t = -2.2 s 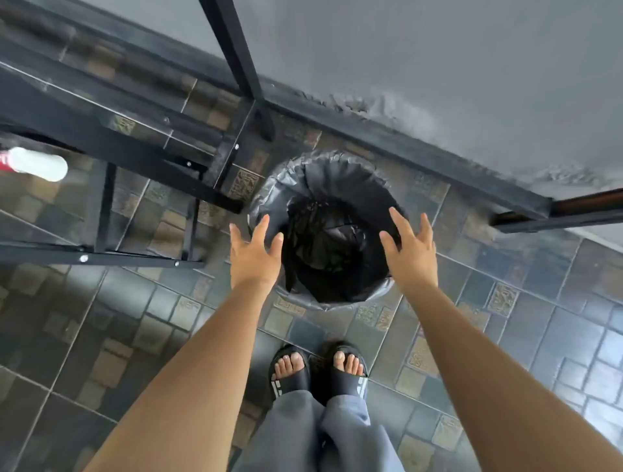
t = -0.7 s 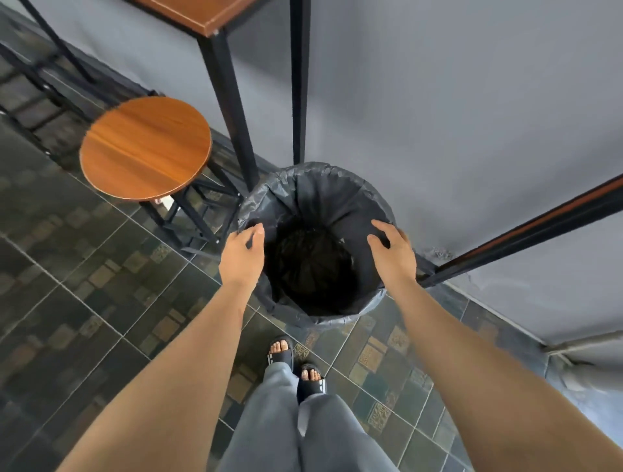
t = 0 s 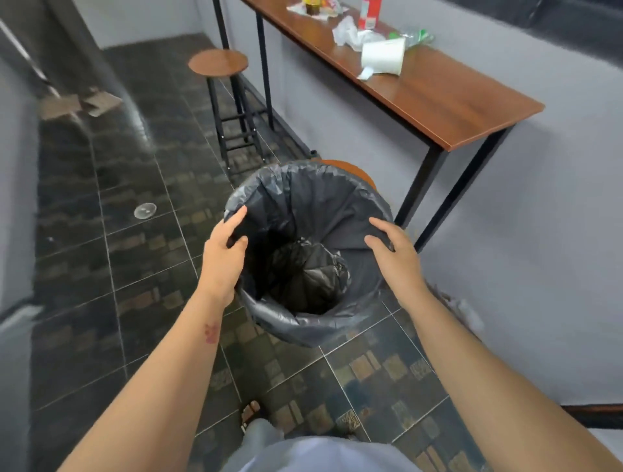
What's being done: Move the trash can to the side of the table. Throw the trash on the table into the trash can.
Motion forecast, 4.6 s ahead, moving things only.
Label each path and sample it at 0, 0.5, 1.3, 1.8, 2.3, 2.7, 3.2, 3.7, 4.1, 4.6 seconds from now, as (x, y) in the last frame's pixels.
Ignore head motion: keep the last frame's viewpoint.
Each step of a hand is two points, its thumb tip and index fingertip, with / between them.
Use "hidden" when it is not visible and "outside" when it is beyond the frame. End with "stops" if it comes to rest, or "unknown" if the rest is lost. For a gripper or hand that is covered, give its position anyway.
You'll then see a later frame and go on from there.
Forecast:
trash can with black liner: (308, 253) (219, 169) (264, 94) (269, 85) (282, 98) (288, 99) (282, 98) (274, 92) (276, 90) (283, 92)
white paper cup with tag: (383, 56) (383, 56) (383, 56) (383, 56) (383, 56) (389, 53) (324, 74) (300, 136) (286, 143) (286, 143)
left hand: (244, 239)/(247, 207) (164, 158)/(164, 125) (227, 81)/(237, 53) (253, 68)/(263, 46) (270, 71)/(283, 56) (277, 70)/(291, 56) (271, 70)/(284, 54) (261, 67)/(273, 48) (261, 64)/(272, 46) (266, 66)/(278, 49)
right hand: (367, 234)/(368, 215) (273, 153)/(280, 132) (299, 93)/(313, 83) (302, 83)/(321, 86) (347, 57)/(384, 35) (367, 52)/(405, 36) (299, 74)/(323, 42) (273, 111)/(297, 96) (298, 36)/(317, 28) (371, 42)/(386, 30)

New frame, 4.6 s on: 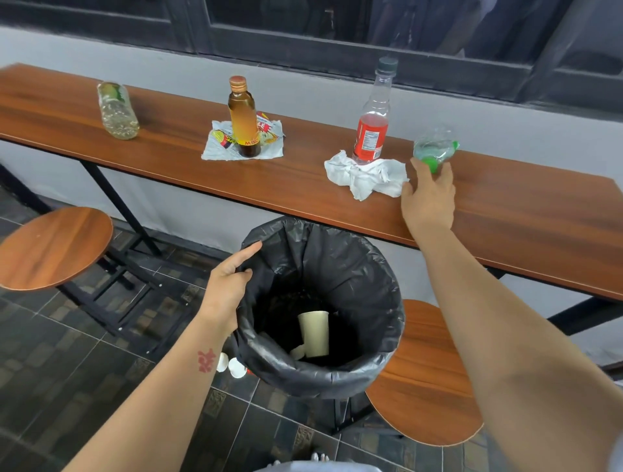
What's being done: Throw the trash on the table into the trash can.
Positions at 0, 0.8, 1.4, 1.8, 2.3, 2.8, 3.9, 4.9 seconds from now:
trash can with black liner: (319, 307) (327, 314) (332, 338) (309, 328) (306, 305) (307, 297) (311, 318) (310, 311)
green-capped water bottle: (435, 148) (472, 155) (376, 244) (350, 299) (279, 262) stops
clear bottle with red label: (375, 117) (375, 117) (375, 117) (375, 117) (375, 117) (375, 113) (300, 305) (270, 351)
left hand: (248, 275)/(260, 244) (258, 279)/(273, 250) (256, 295)/(271, 264) (236, 293)/(249, 260) (234, 274)/(246, 244) (237, 267)/(249, 240) (236, 285)/(244, 253) (238, 279)/(245, 247)
right hand: (410, 183)/(418, 160) (474, 179)/(486, 164) (459, 231)/(458, 243) (336, 296)/(348, 288) (372, 173)/(398, 161) (358, 131)/(383, 123) (308, 326)/(320, 294) (346, 186)/(356, 169)

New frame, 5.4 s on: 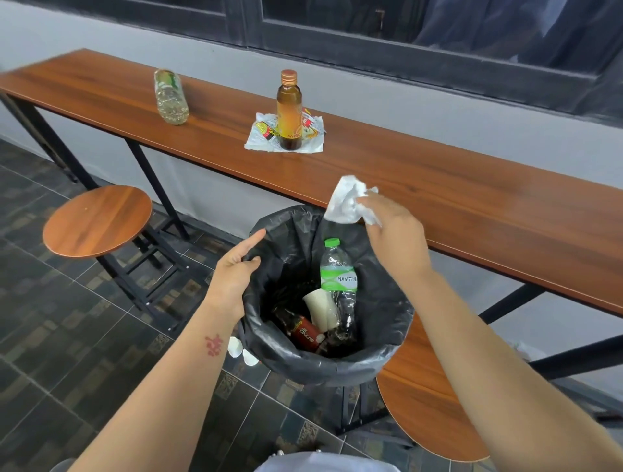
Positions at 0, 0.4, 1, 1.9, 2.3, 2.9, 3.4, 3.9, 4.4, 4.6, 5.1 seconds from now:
trash can with black liner: (327, 296) (317, 301) (267, 279) (221, 243) (223, 241) (214, 242) (212, 245) (219, 241) (213, 238) (207, 240) (183, 242)
crumpled white tissue: (350, 200) (318, 280) (277, 304) stops
brown energy drink bottle: (289, 111) (289, 111) (289, 111) (275, 103) (254, 87) (182, 226) (118, 210) stops
snack wrapper with white napkin: (285, 132) (285, 132) (285, 132) (285, 132) (285, 132) (285, 132) (285, 132) (285, 130) (262, 129) (229, 142) (203, 225)
left hand: (257, 262)/(266, 231) (243, 272)/(247, 238) (197, 250)/(200, 219) (173, 206)/(180, 178) (176, 204)/(184, 178) (167, 206)/(175, 178) (166, 209)/(172, 183) (168, 209)/(177, 181) (161, 208)/(166, 179) (153, 209)/(159, 181) (125, 210)/(125, 181)
right hand: (375, 217)/(361, 203) (323, 307)/(312, 283) (255, 263)/(259, 235) (278, 119)/(309, 111) (270, 108)/(295, 103) (222, 250)/(221, 225) (207, 208)/(216, 188) (248, 145)/(274, 123) (266, 143)/(268, 134) (246, 160)/(237, 140) (213, 244)/(200, 235)

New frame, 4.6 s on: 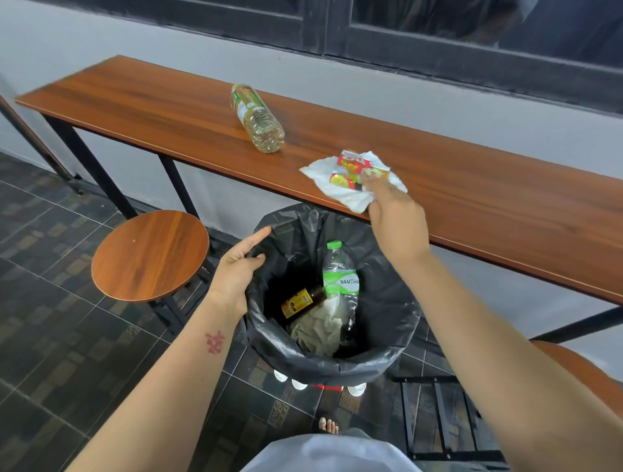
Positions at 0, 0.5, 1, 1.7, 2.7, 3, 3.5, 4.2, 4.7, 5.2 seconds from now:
trash can with black liner: (332, 294) (308, 299) (282, 294) (240, 261) (210, 261) (217, 260) (219, 282) (239, 336) (290, 417) (254, 461)
snack wrapper with white napkin: (352, 178) (317, 273) (197, 405) stops
yellow-green tea bottle: (258, 119) (258, 119) (258, 119) (249, 113) (216, 244) (222, 261) (213, 417) stops
left hand: (262, 259)/(270, 227) (234, 264)/(237, 230) (204, 262)/(205, 232) (160, 245)/(159, 214) (131, 257)/(128, 228) (137, 254)/(132, 222) (141, 264)/(138, 234) (156, 349)/(146, 310) (217, 461)/(199, 433) outside
right hand: (382, 201)/(368, 177) (340, 299)/(321, 288) (275, 272)/(277, 254) (242, 138)/(260, 103) (230, 259)/(227, 227) (228, 273)/(219, 244) (263, 265)/(266, 240) (295, 302)/(297, 271) (340, 366)/(329, 335) (291, 405)/(279, 375)

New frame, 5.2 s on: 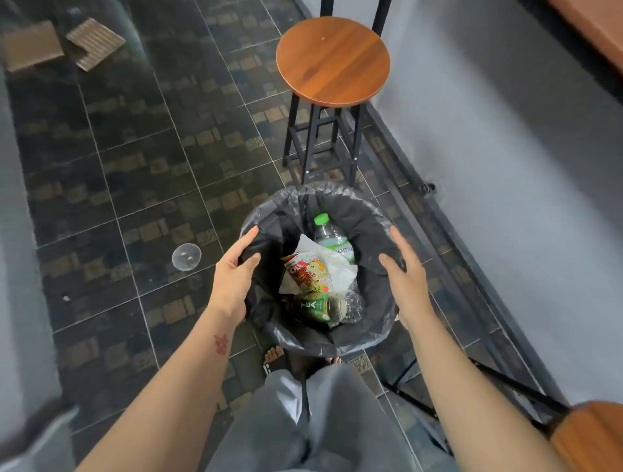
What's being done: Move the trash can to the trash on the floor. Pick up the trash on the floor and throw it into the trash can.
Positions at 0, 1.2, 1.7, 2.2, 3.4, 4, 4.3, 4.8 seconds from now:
trash can with black liner: (321, 269) (271, 222) stops
small white paper cup: (343, 250) (343, 250) (343, 250) (343, 250) (331, 222) (261, 224) (270, 232) (271, 236)
clear plastic cup: hidden (366, 235) (366, 235) (366, 235) (349, 224) (294, 230) (286, 240) (286, 240)
left hand: (258, 259)/(258, 228) (246, 222)/(240, 211) (256, 223)/(246, 213) (340, 251)/(339, 236) (332, 232)/(324, 218) (270, 234)/(259, 222) (277, 233)/(267, 227) (346, 253)/(343, 238)
right hand: (381, 255)/(390, 224) (300, 212)/(301, 199) (303, 217)/(305, 205) (358, 245)/(367, 237) (351, 218)/(363, 209) (293, 226)/(299, 214) (300, 227)/(305, 218) (360, 243)/(368, 236)

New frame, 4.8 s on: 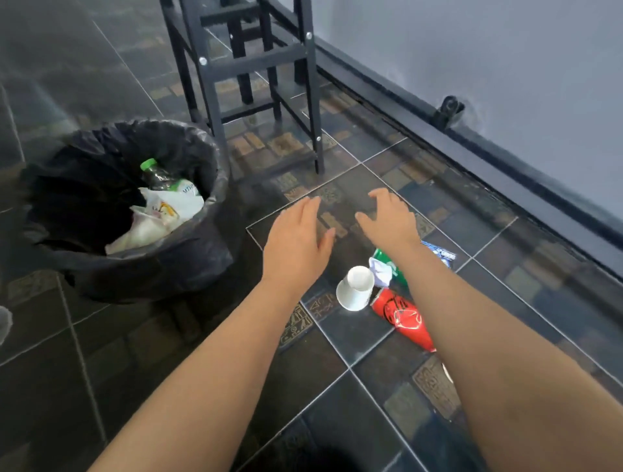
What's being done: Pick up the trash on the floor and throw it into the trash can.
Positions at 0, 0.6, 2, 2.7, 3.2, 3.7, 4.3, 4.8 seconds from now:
small white paper cup: (355, 288) (364, 283) (94, 166) (94, 216) (125, 222) stops
green Sprite can: (387, 263) (396, 263) (164, 129) (182, 196) (190, 195) stops
small crumpled white paper: (381, 272) (381, 272) (381, 272) (381, 272) (381, 272) (394, 253) (382, 251) (346, 224)
small blue wrapper: (440, 254) (440, 254) (440, 254) (440, 254) (440, 254) (428, 255) (430, 257) (389, 220)
left hand: (331, 229)/(316, 198) (362, 289)/(367, 262) (106, 188)/(65, 163) (139, 198)/(124, 187) (364, 238)/(353, 215) (399, 271)/(399, 242) (373, 262)/(379, 253) (344, 235)/(349, 219)
right hand: (357, 213)/(371, 196) (408, 284)/(409, 251) (180, 147)/(181, 108) (199, 169)/(196, 156) (406, 227)/(411, 213) (428, 268)/(444, 240) (429, 266)/(447, 262) (407, 238)/(401, 216)

